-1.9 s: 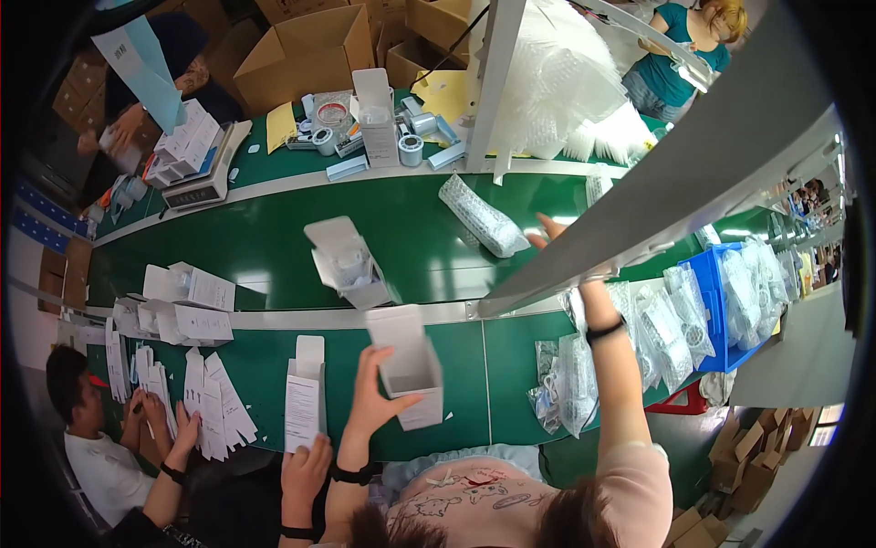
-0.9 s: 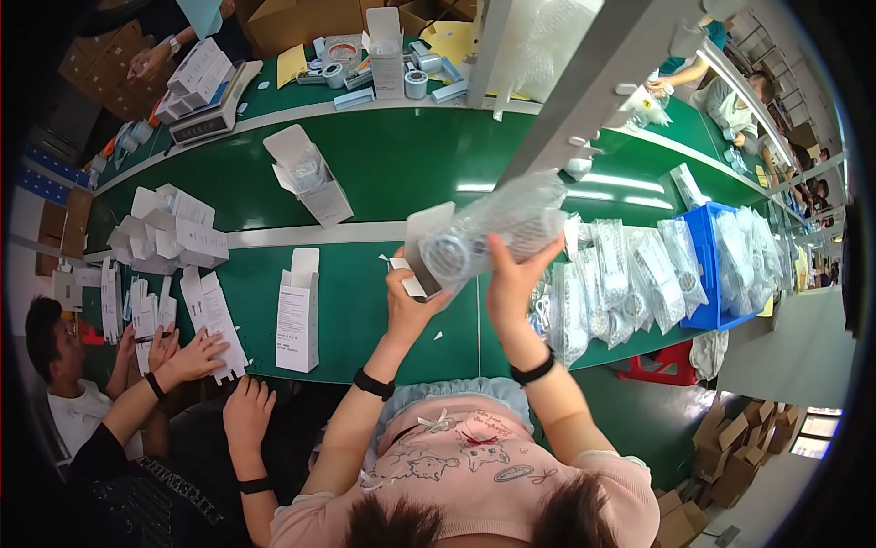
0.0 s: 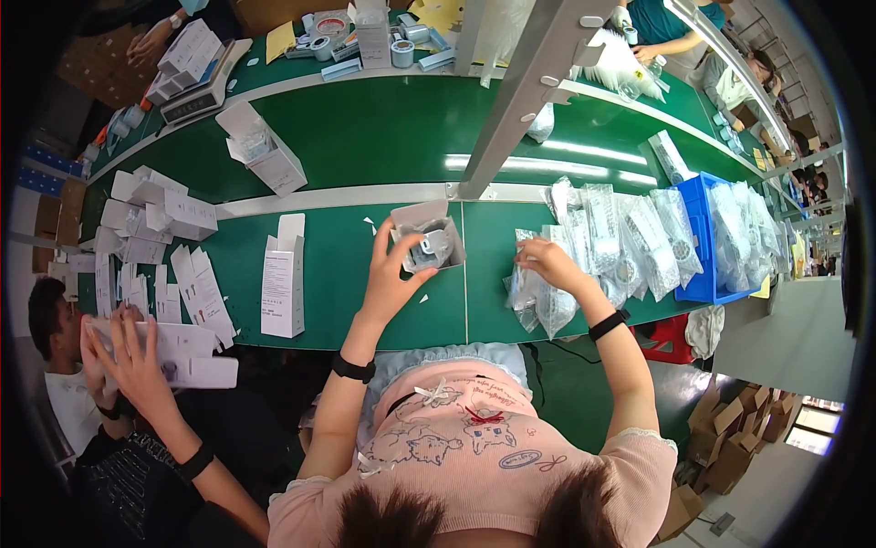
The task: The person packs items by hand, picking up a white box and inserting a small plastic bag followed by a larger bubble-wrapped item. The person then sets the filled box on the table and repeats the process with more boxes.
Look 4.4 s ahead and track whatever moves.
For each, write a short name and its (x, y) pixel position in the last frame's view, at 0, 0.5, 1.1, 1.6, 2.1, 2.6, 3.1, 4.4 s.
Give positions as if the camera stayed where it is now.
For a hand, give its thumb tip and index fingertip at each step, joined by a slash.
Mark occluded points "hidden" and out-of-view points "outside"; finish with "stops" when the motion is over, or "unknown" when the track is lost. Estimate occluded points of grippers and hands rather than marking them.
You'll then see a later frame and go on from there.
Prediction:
white cardboard box: (427, 240) (426, 237) (413, 228) (398, 105) (219, 142) stops
white cardboard box: (283, 278) (283, 278) (277, 283) (386, 296) (428, 229) (442, 198) (445, 207) (451, 219)
bubble-wrapped item: (431, 247) (429, 237) (417, 237) (400, 113) (323, 119) stops
bubble-wrapped item: (541, 123) (541, 123) (541, 123) (541, 123) (458, 88) (541, 121) (516, 171) hidden
small clear plastic bag: (524, 251) (435, 236) hidden hidden hidden hidden hidden hidden
left hand: (435, 273)/(409, 239) (413, 246)/(408, 245) (307, 289)/(265, 255) (403, 305)/(374, 262) (425, 299)/(421, 231) (453, 256)/(423, 218) (468, 253)/(425, 234) (428, 225)/(426, 215)
right hand: (525, 263)/(527, 262) (450, 266)/(447, 258) (422, 275)/(437, 212) (401, 172)/(426, 127) (473, 100)/(499, 91) (558, 136)/(544, 129) (481, 216)/(531, 199) (478, 194)/(490, 182)

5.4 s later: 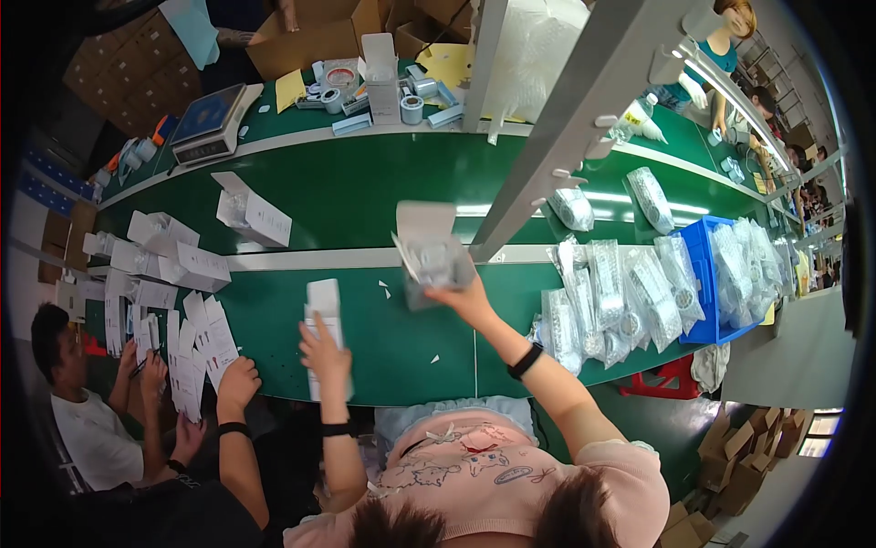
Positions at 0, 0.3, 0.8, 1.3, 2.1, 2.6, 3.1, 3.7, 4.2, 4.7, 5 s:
white cardboard box: (433, 258) (402, 168) (188, 225) stops
white cardboard box: (326, 340) (395, 349) (444, 305) (478, 276) (474, 309) (473, 323) (463, 315) (465, 316) (459, 315) (430, 286) (376, 179)
bubble-wrapped item: (434, 262) (402, 175) (368, 185) (368, 185) hidden hidden hidden hidden hidden hidden hidden
bubble-wrapped item: (571, 208) (571, 208) (536, 161) (571, 238) (496, 326) (493, 346) (475, 332) hidden hidden (423, 296) (370, 179)
small clear plastic bag: hidden hidden hidden hidden (528, 347) (506, 321) (450, 318) (451, 313) (451, 310) hidden hidden
left hand: (351, 351)/(314, 314) (397, 349)/(365, 313) (438, 348)/(421, 282) (477, 320)/(455, 289) (468, 321)/(431, 298) (456, 317)/(445, 301) (438, 300)/(428, 295) (440, 301)/(432, 298) (440, 297)/(433, 296) (432, 286)/(425, 280) (395, 330)/(393, 324)
right hand: (427, 298)/(443, 249) (387, 200)/(421, 163) (552, 203)/(554, 186) (577, 209)/(569, 193) (529, 347)/(521, 329) (527, 324)/(530, 317) (473, 326)/(466, 318) (475, 328)/(462, 319) (469, 336)/(459, 318) (438, 308)/(455, 253) (395, 194)/(426, 158)

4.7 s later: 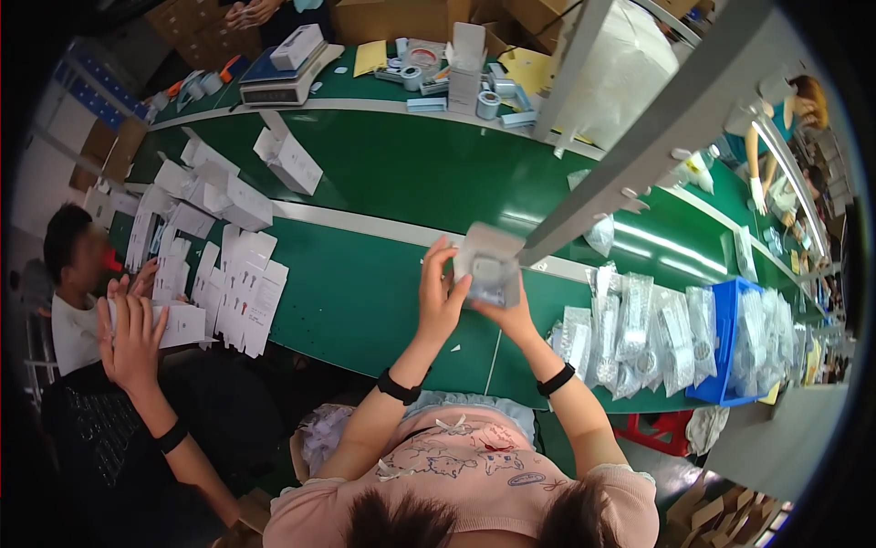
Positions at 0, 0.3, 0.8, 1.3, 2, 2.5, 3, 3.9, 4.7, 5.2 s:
white cardboard box: (489, 269) (453, 155) (397, 155) stops
white cardboard box: hidden hidden (277, 288) (277, 288) (450, 281) (480, 300) (507, 275) (496, 293) (491, 291) (491, 288)
bubble-wrapped item: (489, 273) (451, 152) (393, 147) (393, 147) (393, 147) hidden hidden hidden hidden hidden
bubble-wrapped item: (597, 226) (597, 226) (597, 226) (549, 190) (582, 319) (558, 275) (525, 284) (498, 303) (492, 299) (493, 296)
small clear plastic bag: hidden hidden hidden hidden hidden hidden hidden (552, 316) (481, 318) (478, 310)
left hand: (475, 276)/(469, 268) (428, 310)/(428, 304) (422, 310)/(425, 306) (386, 314)/(372, 294) (443, 316)/(432, 252) (486, 319)/(458, 288) (502, 311)/(463, 281) (476, 295)/(468, 293) (466, 284)/(462, 285) (468, 286)/(463, 284)
right hand: (473, 300)/(500, 251) (456, 180)/(492, 153) (507, 320)/(504, 302) (545, 197)/(567, 175) (596, 330)/(597, 284) (506, 282)/(564, 272) (505, 305)/(514, 277) (567, 310)/(573, 298) (491, 336)/(490, 312) (504, 322)/(499, 289)

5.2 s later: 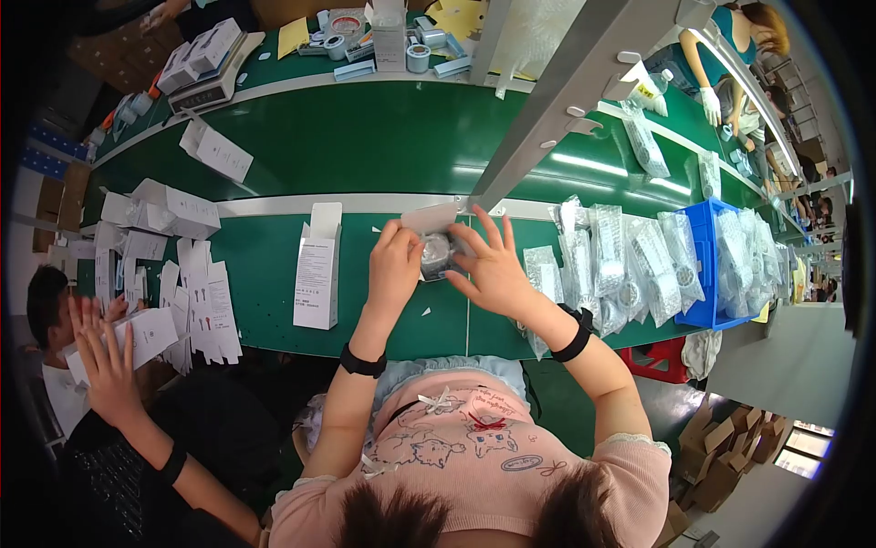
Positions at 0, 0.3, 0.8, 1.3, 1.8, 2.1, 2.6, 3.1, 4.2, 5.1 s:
white cardboard box: (435, 244) (450, 242) (440, 106) (253, 128) stops
white cardboard box: (318, 269) (321, 260) (402, 301) (407, 269) (449, 247) (469, 238) (465, 228) (442, 249) (441, 248) (621, 194)
bubble-wrapped item: (435, 252) (440, 249) (433, 110) (348, 119) (348, 119) (348, 119) (348, 119) hidden hidden hidden
bubble-wrapped item: (645, 141) (645, 141) (645, 141) (645, 141) (601, 144) (577, 155) (591, 212) (460, 271) (445, 273) (663, 180)
small clear plastic bag: hidden hidden hidden hidden hidden hidden hidden (519, 319) (441, 268) hidden
left hand: (420, 246)/(414, 245) (331, 261)/(299, 236) (402, 290)/(376, 254) (410, 282)/(377, 238) (452, 275)/(422, 223) (468, 272)/(443, 233) (479, 271)/(440, 244) (457, 279)/(414, 261) (427, 252)/(417, 246) (334, 287)/(321, 251)
right hand: (466, 275)/(453, 242) (440, 282)/(454, 226) (413, 157)/(445, 119) (598, 161)/(613, 144) (582, 162)/(597, 137) (560, 153)/(579, 130) (574, 212)/(605, 188) (502, 292)/(508, 267) (455, 282)/(453, 263) (608, 238)/(613, 181)

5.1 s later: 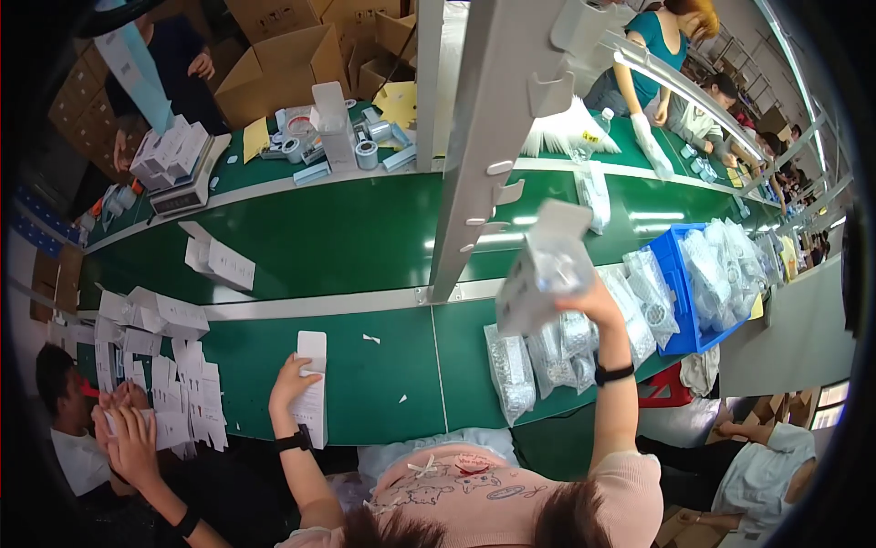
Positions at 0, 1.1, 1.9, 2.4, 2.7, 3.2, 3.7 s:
white cardboard box: (545, 271) (404, 246) stops
white cardboard box: (309, 390) (415, 350) (442, 333) (448, 350) (443, 360) (428, 368) (434, 366)
bubble-wrapped item: (558, 266) hidden (406, 273) stops
bubble-wrapped item: (593, 196) (537, 225) (499, 311) (489, 340) (447, 364) (431, 369) (434, 375)
small clear plastic bag: hidden hidden hidden hidden (531, 283) (522, 287) (438, 360)
left hand: (319, 381)/(303, 348) (418, 379)/(387, 335) (467, 352)/(421, 339) (476, 360)/(437, 348) (458, 374)/(415, 358) (426, 362)/(417, 362) (423, 357)/(414, 354)
right hand: (555, 306)/(556, 247) (547, 248)/(553, 219) (464, 326)/(516, 292) (464, 358)/(513, 324) (499, 313)/(508, 286) (528, 283)/(536, 267) (456, 383)/(449, 362)

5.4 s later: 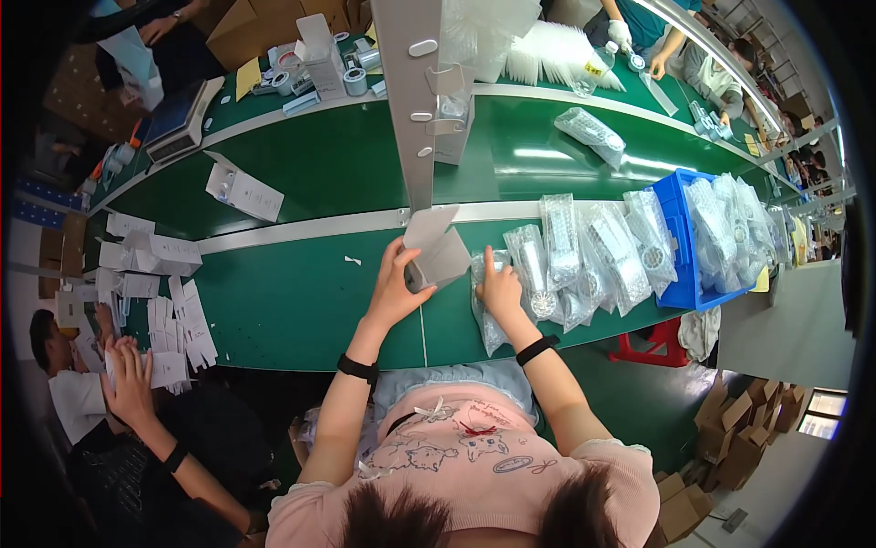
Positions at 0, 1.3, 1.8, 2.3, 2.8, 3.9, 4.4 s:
white cardboard box: (435, 251) (391, 277) (385, 270) (377, 274) (381, 264) (329, 134) (329, 134)
white cardboard box: hidden (299, 291) (299, 291) (299, 291) (302, 287) (363, 310) (370, 305)
bubble-wrapped item: (491, 301) (395, 280) (390, 269) (387, 281) (395, 265) (335, 136) hidden
bubble-wrapped item: (590, 136) (590, 136) (590, 136) (590, 136) (590, 136) (590, 136) (458, 141)
small clear plastic bag: hidden (517, 260) (400, 284) (396, 284) hidden hidden hidden
left hand: (431, 291)/(412, 250) (405, 305)/(369, 276) (382, 270)/(375, 266) (386, 274)/(379, 269) (330, 307)/(297, 273) (374, 308)/(341, 289) (383, 303)/(349, 286)
right hand: (480, 291)/(493, 254) (518, 278)/(513, 270) (431, 275)/(436, 273) (417, 299)/(408, 279) (404, 299)/(411, 249) (436, 254)/(435, 246) (459, 178)/(474, 151)

